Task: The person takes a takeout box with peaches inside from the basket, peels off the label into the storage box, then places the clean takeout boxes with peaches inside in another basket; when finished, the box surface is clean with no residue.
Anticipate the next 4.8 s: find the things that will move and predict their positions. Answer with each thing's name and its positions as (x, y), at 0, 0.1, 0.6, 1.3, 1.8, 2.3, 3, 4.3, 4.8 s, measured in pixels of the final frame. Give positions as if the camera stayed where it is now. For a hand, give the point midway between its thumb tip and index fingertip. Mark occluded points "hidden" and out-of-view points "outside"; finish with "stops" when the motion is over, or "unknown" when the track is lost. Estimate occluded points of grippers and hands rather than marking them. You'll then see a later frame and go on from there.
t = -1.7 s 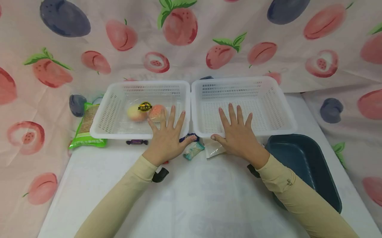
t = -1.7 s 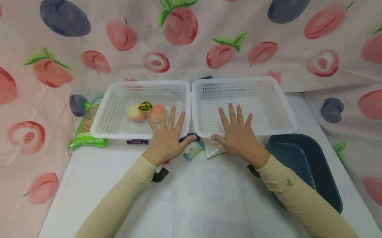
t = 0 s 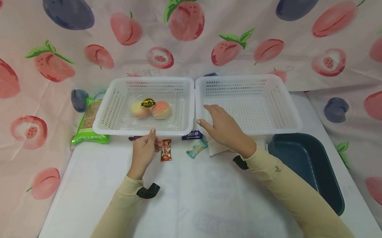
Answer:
clear plastic takeout box with two peaches: (150, 107) (150, 107) (150, 107) (150, 107) (150, 107) (150, 108) (147, 108) (157, 105) (166, 116)
black and yellow sticker label: (148, 102) (148, 102) (148, 102) (148, 102) (148, 102) (148, 103) (145, 103) (154, 99) (165, 110)
right hand: (202, 114) (199, 113) (186, 111) (175, 115) (171, 118) (169, 116) (168, 115) (192, 108) (207, 118)

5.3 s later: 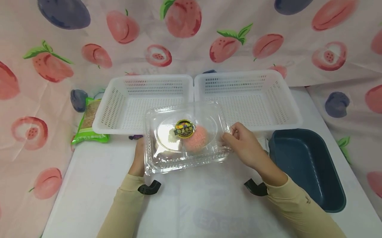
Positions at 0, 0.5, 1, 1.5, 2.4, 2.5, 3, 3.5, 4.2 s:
clear plastic takeout box with two peaches: (186, 136) (199, 154) (211, 169) (217, 174) stops
black and yellow sticker label: (184, 129) (198, 149) (210, 163) (215, 168) (213, 169) stops
right hand: (227, 136) (238, 155) (247, 171) (250, 176) (266, 152) (266, 145) (230, 134) (219, 151) (217, 163)

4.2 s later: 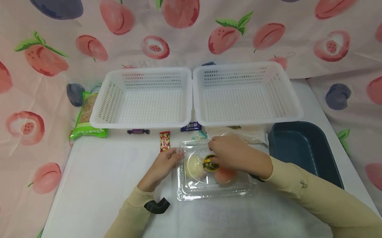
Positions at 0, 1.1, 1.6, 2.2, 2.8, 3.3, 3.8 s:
clear plastic takeout box with two peaches: (214, 169) (210, 167) (206, 166) stops
black and yellow sticker label: (211, 163) (208, 161) (217, 152) (258, 135) (283, 143) (286, 150) (286, 153)
left hand: (184, 152) (182, 149) (178, 147) stops
right hand: (216, 157) (213, 154) (224, 148) (264, 134) (289, 140) (293, 146) (290, 150)

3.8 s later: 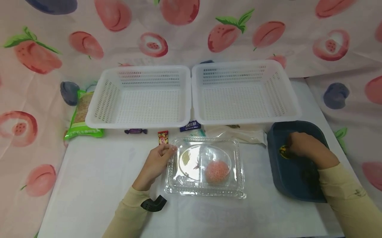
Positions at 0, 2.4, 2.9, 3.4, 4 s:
clear plastic takeout box with two peaches: (205, 167) (205, 166) (206, 167) (206, 168) (210, 157)
left hand: (176, 147) (176, 148) (176, 151) (177, 169) (175, 161)

